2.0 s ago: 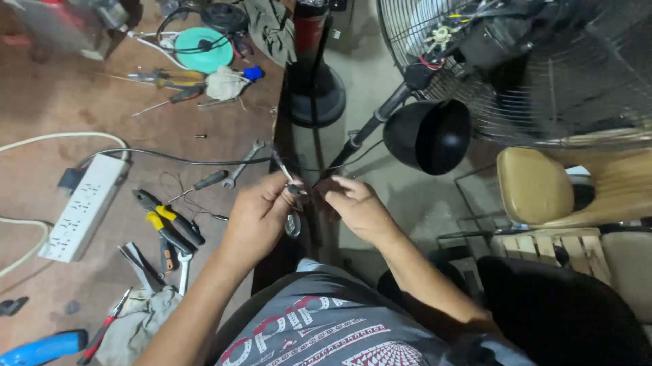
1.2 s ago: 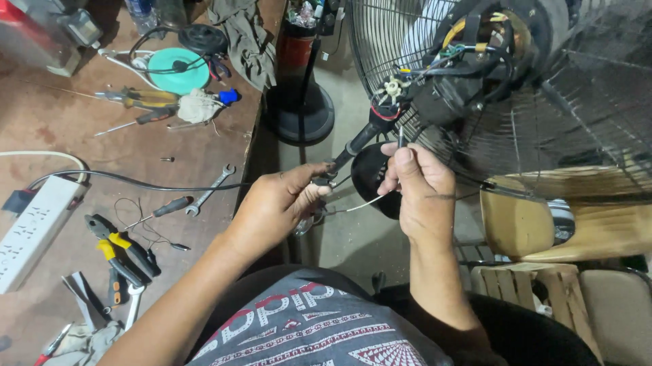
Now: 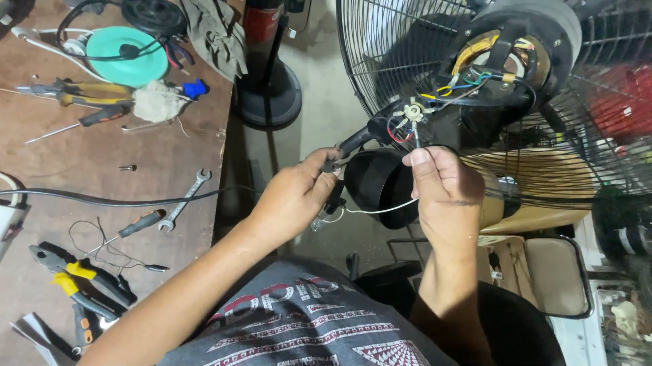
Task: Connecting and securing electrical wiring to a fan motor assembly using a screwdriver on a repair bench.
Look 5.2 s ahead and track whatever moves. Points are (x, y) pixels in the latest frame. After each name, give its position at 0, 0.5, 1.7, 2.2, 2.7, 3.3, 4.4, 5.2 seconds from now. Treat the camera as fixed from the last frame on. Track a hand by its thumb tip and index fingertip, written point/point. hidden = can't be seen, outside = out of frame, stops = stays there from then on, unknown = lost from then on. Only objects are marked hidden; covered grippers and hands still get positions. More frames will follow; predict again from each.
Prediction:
test lamp with white probe leads: (334, 203) (342, 210) (345, 193) (364, 186) (362, 182) (372, 197) (361, 188) (348, 189)
left hand: (335, 174)/(339, 162) (349, 173)/(342, 131) (407, 126)/(415, 102) (414, 124)/(409, 121) (408, 122)/(405, 119) (405, 147)/(406, 139) (397, 126)/(395, 121) (388, 121)/(388, 109)
right hand: (419, 151)/(405, 160) (418, 152)/(403, 156) (434, 162)/(422, 160) (433, 161)/(421, 160) (430, 161)/(420, 159) (430, 160)/(420, 158) (431, 161)/(420, 160) (444, 171)/(430, 171)

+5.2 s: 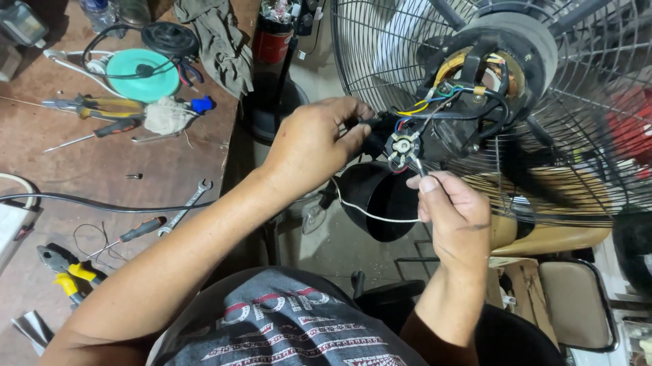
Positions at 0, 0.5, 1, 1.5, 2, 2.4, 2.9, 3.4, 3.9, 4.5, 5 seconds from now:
test lamp with white probe leads: (329, 195) (322, 216) (318, 194) (319, 179) (304, 182) (313, 195) (312, 204) (315, 213) (312, 209) (309, 202) (308, 192)
round rotary fan switch with coloured wires: (402, 147) (397, 116) (396, 103) (396, 80) (403, 69) (393, 70) (388, 103) (384, 96) (384, 91) (385, 89) (390, 101)
left hand: (365, 129)/(367, 118) (385, 164)/(386, 142) (377, 125)/(379, 129) (373, 89)/(352, 116) (392, 78)/(354, 105) (377, 73)/(376, 91) (371, 117)/(372, 131) (363, 101)/(359, 120) (360, 93)/(361, 110) (361, 93)/(372, 114) (367, 110)/(375, 124)
right hand: (424, 179)/(411, 179) (411, 162)/(390, 159) (391, 150)/(373, 152) (371, 161)/(355, 143) (375, 192)/(365, 170) (377, 209)/(368, 185) (372, 206)/(362, 185) (380, 194)/(368, 168) (376, 192)/(366, 161) (375, 182)/(367, 151) (388, 141)/(367, 144)

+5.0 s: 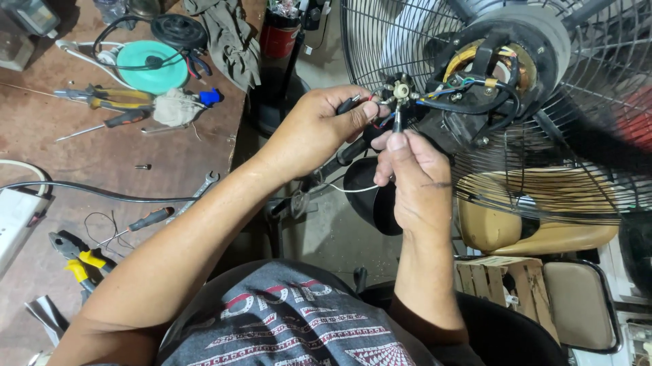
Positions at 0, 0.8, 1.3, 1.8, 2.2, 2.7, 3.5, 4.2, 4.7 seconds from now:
test lamp with white probe leads: (316, 183) (315, 180) (306, 176) (346, 169) (345, 170) (357, 170) (367, 174) (365, 167) (335, 175)
round rotary fan switch with coloured wires: (400, 91) (402, 100) (395, 107) stops
left hand: (377, 101)/(384, 116) (378, 115)/(388, 116) (356, 117)/(357, 102) (368, 126)/(336, 122) (370, 112)/(365, 113) (374, 106)/(370, 100) (376, 118)/(379, 111) (384, 93)/(381, 90) (346, 111)/(343, 115)
right hand: (396, 133)/(375, 137) (413, 122)/(396, 133) (420, 124)/(392, 131) (415, 131)/(394, 143) (412, 131)/(391, 141) (406, 131)/(390, 142) (404, 131)/(395, 152) (404, 132)/(393, 151) (405, 138)/(388, 151)

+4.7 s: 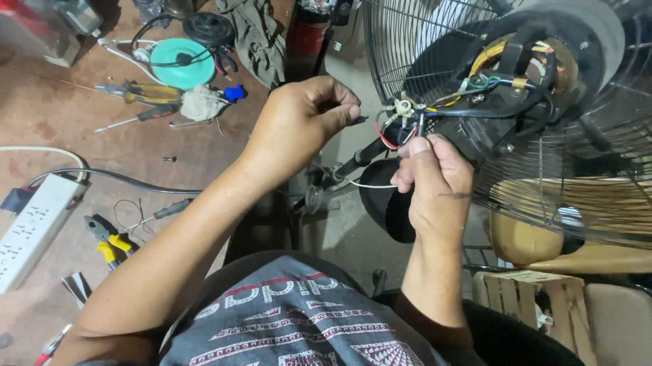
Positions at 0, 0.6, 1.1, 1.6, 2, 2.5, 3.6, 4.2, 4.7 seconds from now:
test lamp with white probe leads: (328, 180) (259, 195) (62, 161) (80, 190) (84, 194) (81, 204) stops
round rotary fan switch with coloured wires: (403, 108) (403, 108) (403, 107) (404, 117) (400, 108) (403, 109) (410, 122) (406, 113) (414, 114)
left hand: (356, 110)/(353, 114) (279, 189)/(282, 190) (90, 160)/(98, 161) (123, 191)/(109, 199) (122, 231)/(133, 208) (165, 195)/(153, 175) (414, 135)/(416, 123) (404, 128)/(411, 131) (416, 130)/(415, 115)
right hand: (421, 140)/(402, 153) (290, 199)/(278, 177) (423, 140)/(402, 142) (426, 155)/(412, 170) (430, 145)/(389, 136) (399, 145)/(400, 129) (407, 134)/(401, 133) (412, 130)/(404, 138) (413, 125)/(403, 127)

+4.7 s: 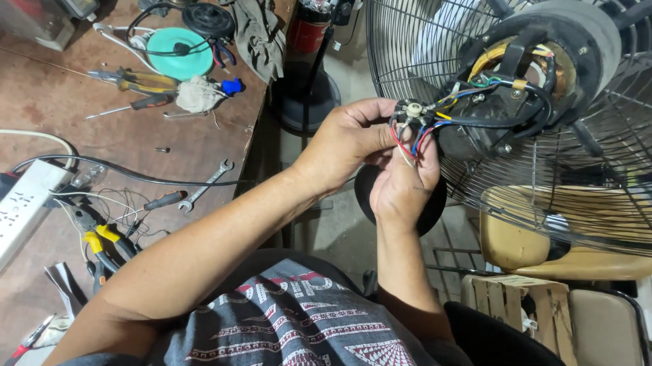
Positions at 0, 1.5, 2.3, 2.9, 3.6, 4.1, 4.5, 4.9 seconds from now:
round rotary fan switch with coloured wires: (413, 113) (421, 138) (421, 138) (411, 129) (411, 128) (409, 129) (410, 130) (415, 139)
left hand: (413, 130)/(412, 116) (417, 156)/(411, 122) (418, 157)/(409, 125) (408, 145)/(407, 133) (407, 145)/(406, 132) (406, 149)/(405, 140) (405, 148)/(405, 129) (409, 158)/(407, 125)
right hand: (410, 126)/(400, 127) (401, 144)/(402, 135) (400, 143)/(401, 135) (404, 142)/(401, 133) (405, 142)/(402, 137) (404, 143)/(394, 139) (402, 143)/(393, 135) (393, 146)/(387, 134)

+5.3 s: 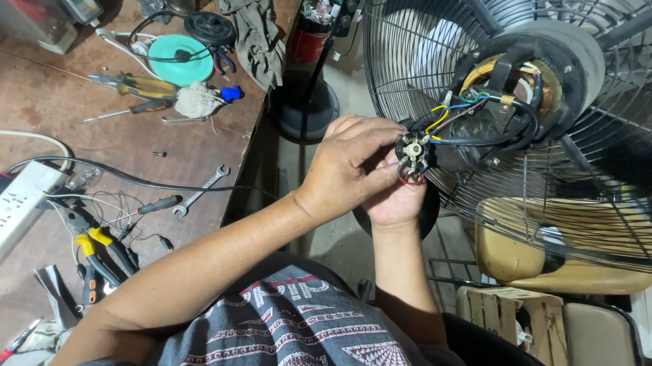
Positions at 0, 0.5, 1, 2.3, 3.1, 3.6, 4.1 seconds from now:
left hand: (408, 167)/(406, 134) (401, 162)/(403, 132) (400, 159)/(401, 130) (401, 161)/(401, 126) (404, 160)/(403, 133) (412, 159)/(410, 114) (412, 160)/(409, 122)
right hand: (379, 151)/(371, 140) (375, 172)/(367, 164) (405, 195)/(398, 176) (418, 190)/(422, 167) (420, 185)/(412, 182) (398, 146)/(389, 129) (395, 148)/(385, 130)

